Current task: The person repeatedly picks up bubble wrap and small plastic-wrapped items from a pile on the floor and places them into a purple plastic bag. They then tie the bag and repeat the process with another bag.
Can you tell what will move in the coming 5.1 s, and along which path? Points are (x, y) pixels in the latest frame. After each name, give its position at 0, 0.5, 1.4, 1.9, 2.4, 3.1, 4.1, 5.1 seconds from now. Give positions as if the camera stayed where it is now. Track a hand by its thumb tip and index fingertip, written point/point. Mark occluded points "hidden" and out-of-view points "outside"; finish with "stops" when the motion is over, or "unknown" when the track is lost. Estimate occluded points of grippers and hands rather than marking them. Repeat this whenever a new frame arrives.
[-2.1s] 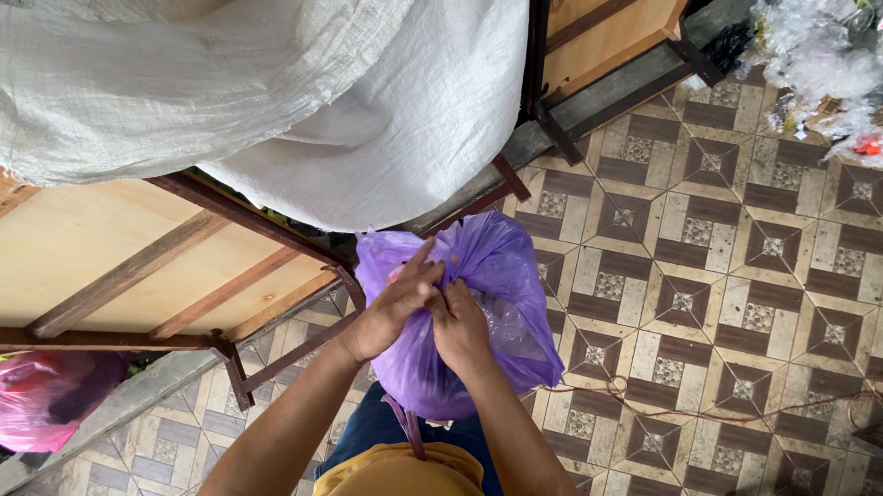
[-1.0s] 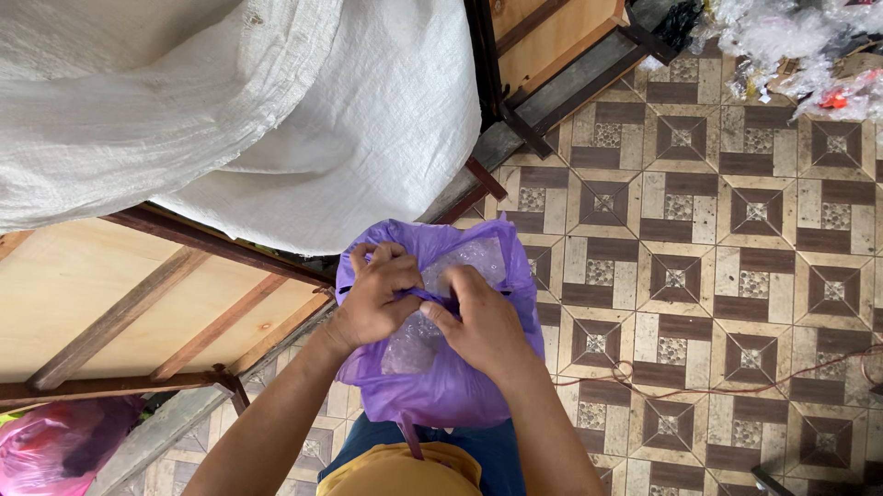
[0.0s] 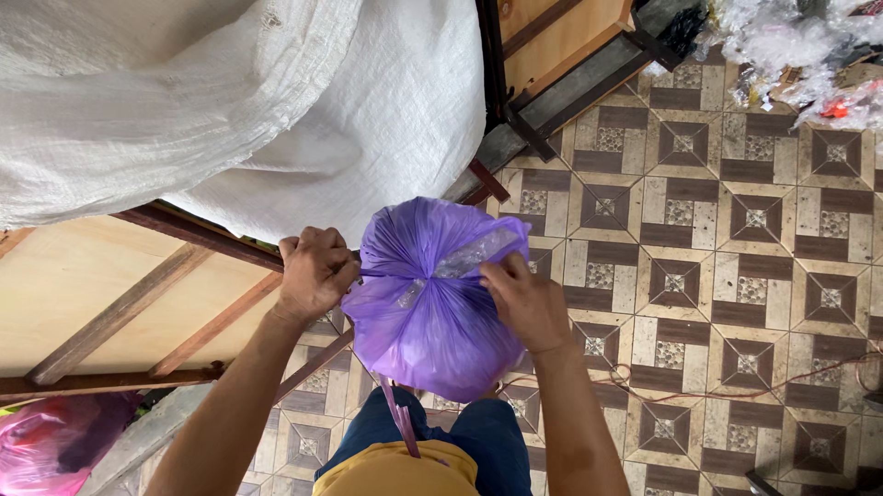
filled purple plastic bag: (437, 296) (429, 274) (401, 289) (447, 269) (453, 301) (459, 290) (300, 432) outside
left hand: (357, 272)/(350, 276) (336, 289)/(402, 265) (371, 267)/(375, 248) (428, 300)/(430, 289) (433, 306)/(435, 294) (431, 353)/(418, 334) outside outside
right hand: (479, 284)/(482, 269) (462, 299)/(466, 297) (414, 289)/(411, 286) (439, 292)/(449, 297) (440, 311)/(448, 295) (440, 318)/(445, 314) outside/(172, 491) outside

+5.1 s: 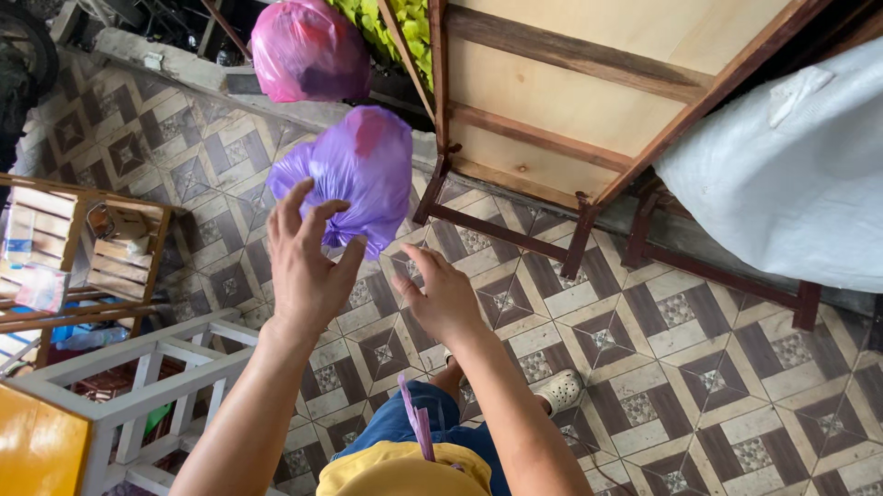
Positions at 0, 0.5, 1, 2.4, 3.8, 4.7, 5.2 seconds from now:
left hand: (360, 241)/(342, 204) (494, 264)/(502, 224) (724, 382)/(773, 359) outside outside outside outside
right hand: (395, 277)/(405, 242) (545, 291)/(587, 253) (781, 452)/(862, 446) outside outside outside outside

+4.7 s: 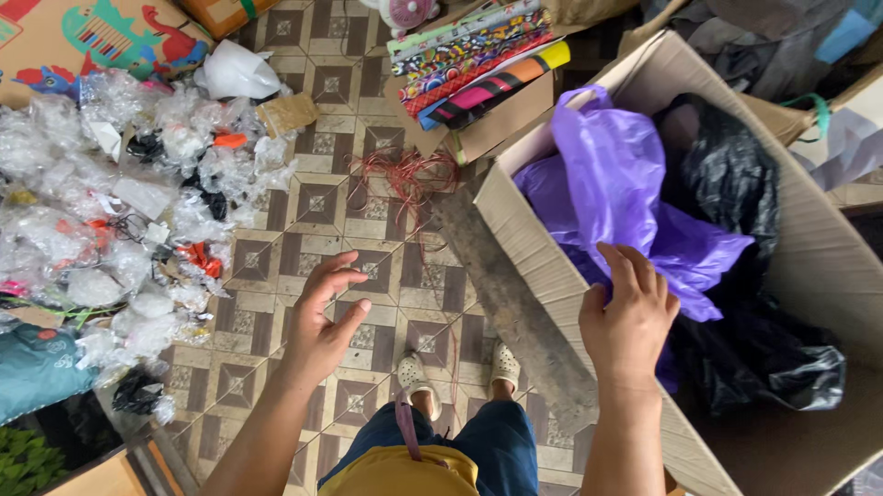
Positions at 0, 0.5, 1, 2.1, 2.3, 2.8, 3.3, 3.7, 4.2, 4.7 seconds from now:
empty purple plastic bag: (628, 193) (592, 184) (300, 216) (157, 425) (154, 433) (243, 364) outside (144, 479) outside outside
left hand: (366, 302)/(362, 278) (426, 298)/(425, 275) (302, 302)/(297, 288) (153, 440)/(162, 427) (101, 487)/(114, 467) (270, 461)/(254, 458) outside (260, 442)/(264, 442) outside outside
right hand: (593, 288)/(601, 246) (607, 258)/(619, 248) (337, 363)/(328, 336) (240, 391)/(198, 358) (285, 362)/(274, 344) (285, 285)/(249, 289) (84, 255)/(55, 247) (224, 330)/(215, 329) (126, 389)/(108, 388) outside

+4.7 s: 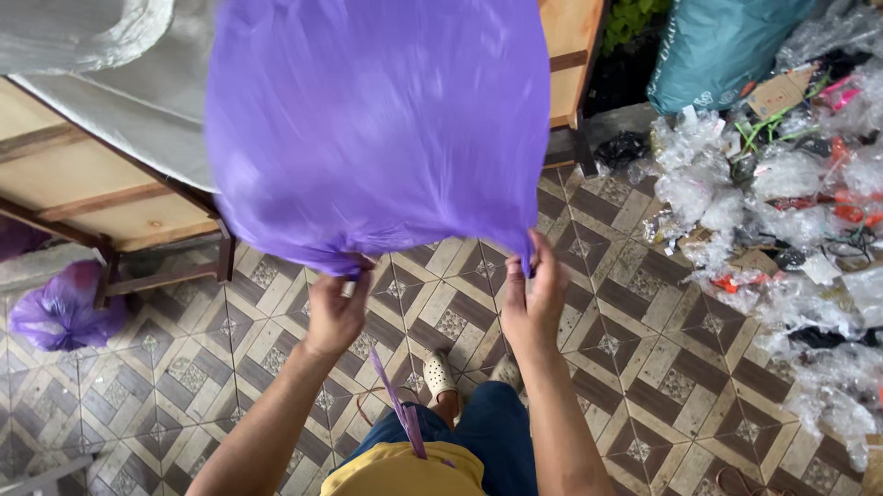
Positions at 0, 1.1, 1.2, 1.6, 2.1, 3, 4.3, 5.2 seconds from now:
empty purple plastic bag: (379, 124) (336, 168) (301, 174) (222, 250) (149, 248) outside outside outside
left hand: (357, 285)/(360, 275) (248, 224)/(240, 197) (200, 208)/(191, 189) outside outside outside outside (159, 217)/(166, 191)
right hand: (512, 273)/(520, 251) (260, 206)/(236, 196) (218, 172)/(188, 155) (33, 123)/(17, 102) outside outside outside (243, 273)/(272, 252)

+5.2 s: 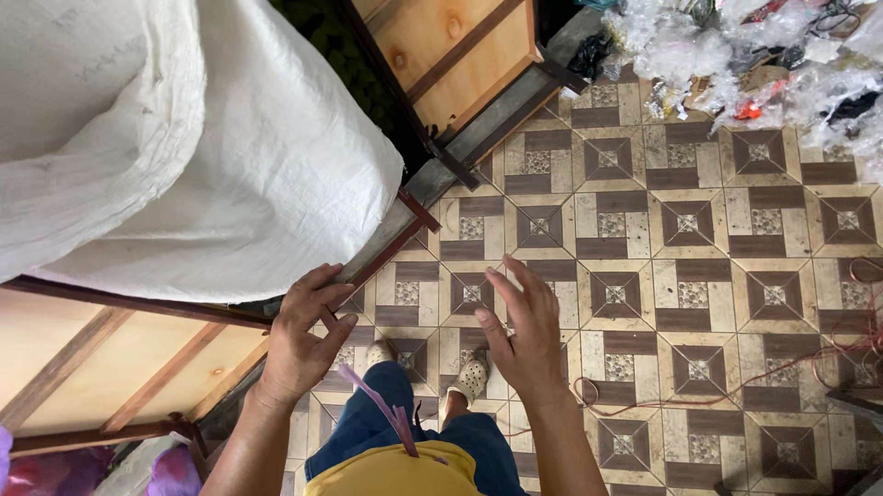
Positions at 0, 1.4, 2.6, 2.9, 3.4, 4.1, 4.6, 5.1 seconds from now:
crumpled clear plastic with pink mark: hidden hidden (650, 46) (650, 46) (650, 46) (650, 46) (650, 46) (640, 66)
left hand: (350, 320)/(345, 289) (558, 86)/(564, 73) outside outside outside (626, 61)/(617, 40) (610, 94)/(605, 80) (621, 66)/(608, 72)
right hand: (477, 309)/(490, 272) (756, 135)/(767, 119) outside outside outside (664, 79)/(665, 64) (639, 108)/(639, 93) (650, 69)/(647, 68)

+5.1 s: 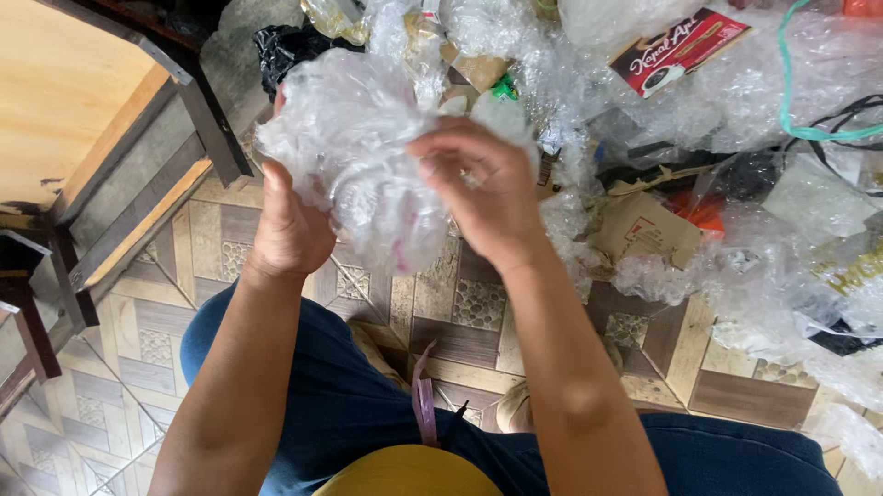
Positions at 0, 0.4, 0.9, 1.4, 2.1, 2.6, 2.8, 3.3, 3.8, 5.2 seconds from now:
crumpled clear plastic with pink mark: (362, 158) (284, 156) (273, 151) (272, 171) hidden hidden hidden hidden hidden hidden
piece of clear bubble wrap: (504, 127) (504, 127) (506, 129) (521, 152) hidden hidden hidden hidden hidden hidden
left hand: (272, 169)/(314, 111) (249, 150)/(245, 116) (258, 164)/(245, 131) (252, 188)/(234, 148) unknown
right hand: (414, 158)/(405, 151) (454, 150)/(469, 118) (506, 187)/(503, 141) (515, 169)/(549, 129) unknown

